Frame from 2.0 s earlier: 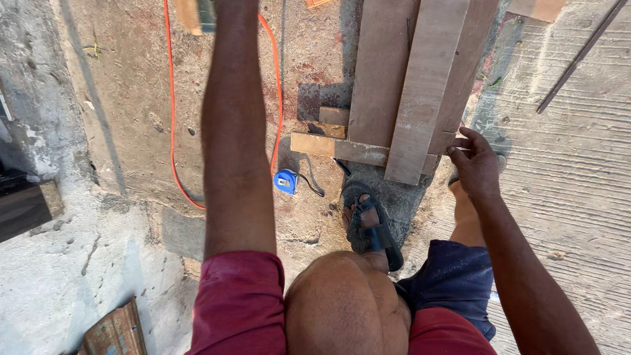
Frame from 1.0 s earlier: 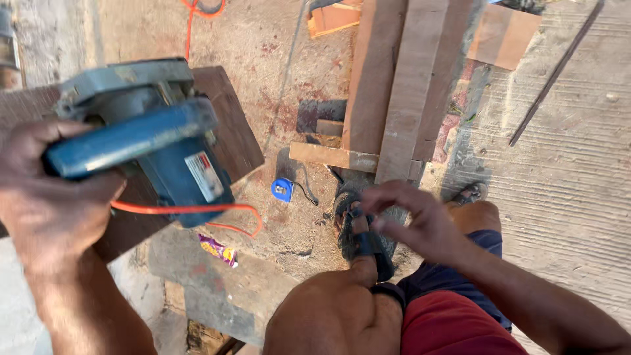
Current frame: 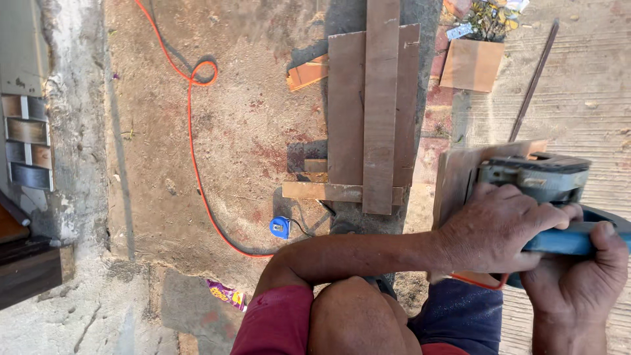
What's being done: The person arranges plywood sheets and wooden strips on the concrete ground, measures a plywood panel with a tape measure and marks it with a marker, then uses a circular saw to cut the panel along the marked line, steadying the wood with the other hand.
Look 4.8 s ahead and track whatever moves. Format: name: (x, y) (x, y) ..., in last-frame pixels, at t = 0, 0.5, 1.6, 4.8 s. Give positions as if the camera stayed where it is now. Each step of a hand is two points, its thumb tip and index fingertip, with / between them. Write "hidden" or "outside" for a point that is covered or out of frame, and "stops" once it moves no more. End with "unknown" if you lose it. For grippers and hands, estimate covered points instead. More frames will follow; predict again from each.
blue circular saw with plywood base: (537, 202) (539, 227) (471, 150) (470, 146)
left hand: (543, 252)/(560, 220) (426, 141)/(428, 125) (407, 111)/(399, 87) unknown
right hand: (600, 233)/(570, 221) (580, 258)/(576, 247) (487, 195)/(483, 169) (484, 187)/(484, 174)

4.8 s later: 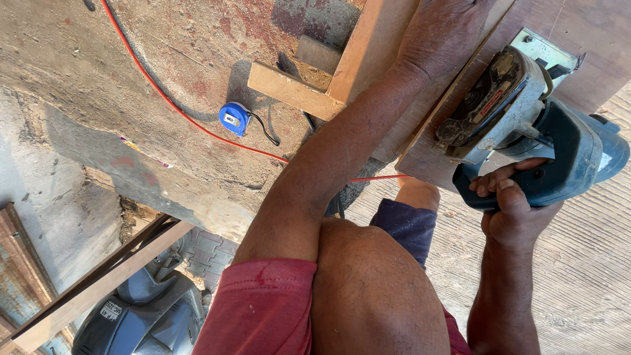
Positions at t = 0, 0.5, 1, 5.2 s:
right hand: (505, 183)/(516, 169) (504, 183)/(515, 168) (502, 183)/(513, 168) (489, 175)/(501, 158)

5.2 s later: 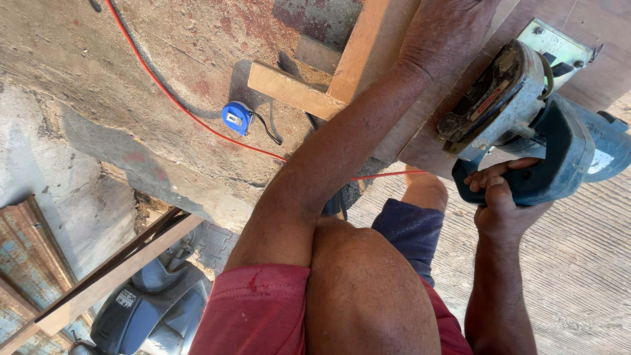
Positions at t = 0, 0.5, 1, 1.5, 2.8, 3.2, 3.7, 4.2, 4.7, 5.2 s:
blue circular saw with plywood base: (529, 123) (526, 118) (529, 113) (536, 101) (562, 73) (573, 62) (585, 51) (595, 39) (601, 22) (606, 12)
left hand: (480, 6)/outside (485, 9)/outside (482, 2)/outside (476, 3)/outside outside (482, 0)/outside (483, 1)/outside (488, 4)/outside stops
right hand: (496, 180)/(509, 163) (493, 174)/(506, 159) (490, 169)/(506, 151) (497, 162)/(513, 142) (529, 139)/(542, 123) (544, 131)/(556, 118) (558, 123)/(571, 114) (572, 117)/(589, 103) (587, 103)/(600, 93) (596, 99)/(614, 86)

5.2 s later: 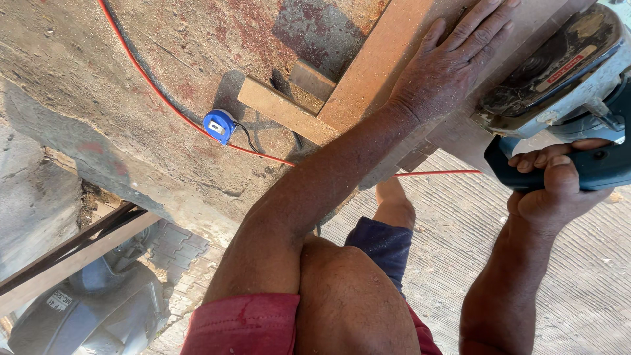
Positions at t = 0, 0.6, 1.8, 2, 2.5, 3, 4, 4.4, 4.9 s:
blue circular saw with plywood base: (566, 91) (562, 87) (540, 131) (541, 127) (551, 117) (579, 97) (517, 150) (495, 161) (482, 168)
left hand: (472, 59)/(505, 25) (462, 61)/(491, 30) (428, 65)/(452, 27) (431, 64)/(455, 25) (436, 63)/(463, 23) (449, 56)/(476, 19) (456, 55)/(487, 18) (460, 55)/(490, 19) (460, 53)/(489, 20)
right hand: (553, 162)/(567, 153) (553, 153)/(569, 146) (522, 146)/(542, 132) (522, 143)/(542, 127) (525, 139)/(546, 121) (545, 142)/(565, 121) (487, 202)/(503, 181) (467, 216)/(484, 195) (453, 221)/(469, 203)

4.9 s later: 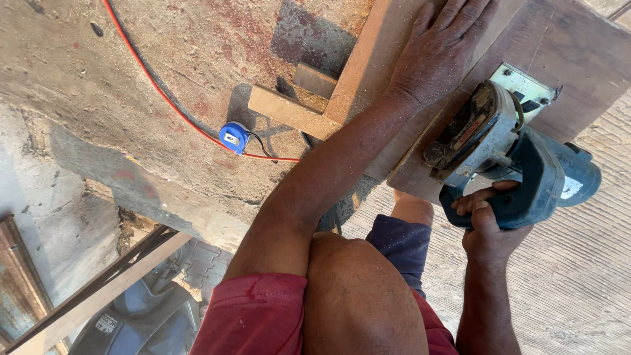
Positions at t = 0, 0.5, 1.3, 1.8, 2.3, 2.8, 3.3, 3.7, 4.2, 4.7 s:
blue circular saw with plywood base: (505, 148) (508, 150) (505, 150) (502, 146) (503, 147) (527, 123) (554, 91) (575, 67) (586, 50) (586, 43)
right hand: (480, 207)/(495, 186) (482, 207)/(493, 192) (479, 206)/(486, 194) (474, 198)/(481, 190) (472, 197)/(478, 188) (497, 180)/(508, 163) (529, 152)/(538, 138) (550, 136)/(562, 122) (573, 113)/(586, 105) (584, 105)/(602, 92)

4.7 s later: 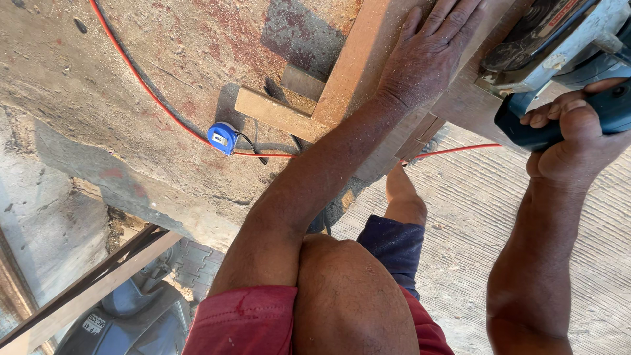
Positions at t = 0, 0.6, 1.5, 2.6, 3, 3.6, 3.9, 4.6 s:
blue circular saw with plywood base: (567, 49) (567, 48) (576, 41) (521, 116) (502, 136) (503, 149) (546, 227) (493, 253)
left hand: (454, 46)/(483, 3) (454, 46)/(484, 4) (454, 46)/(484, 5) (452, 44)/(478, 3) (447, 46)/(471, 5) (450, 39)/outside (453, 44)/(468, 1) (443, 37)/outside
right hand: (564, 110)/(582, 98) (577, 108)/(594, 93) (598, 92)/(609, 72) (491, 174)/(511, 145) (467, 190)/(484, 167) (474, 203)/(496, 173) (528, 303)/(552, 281) (492, 299)/(509, 279)

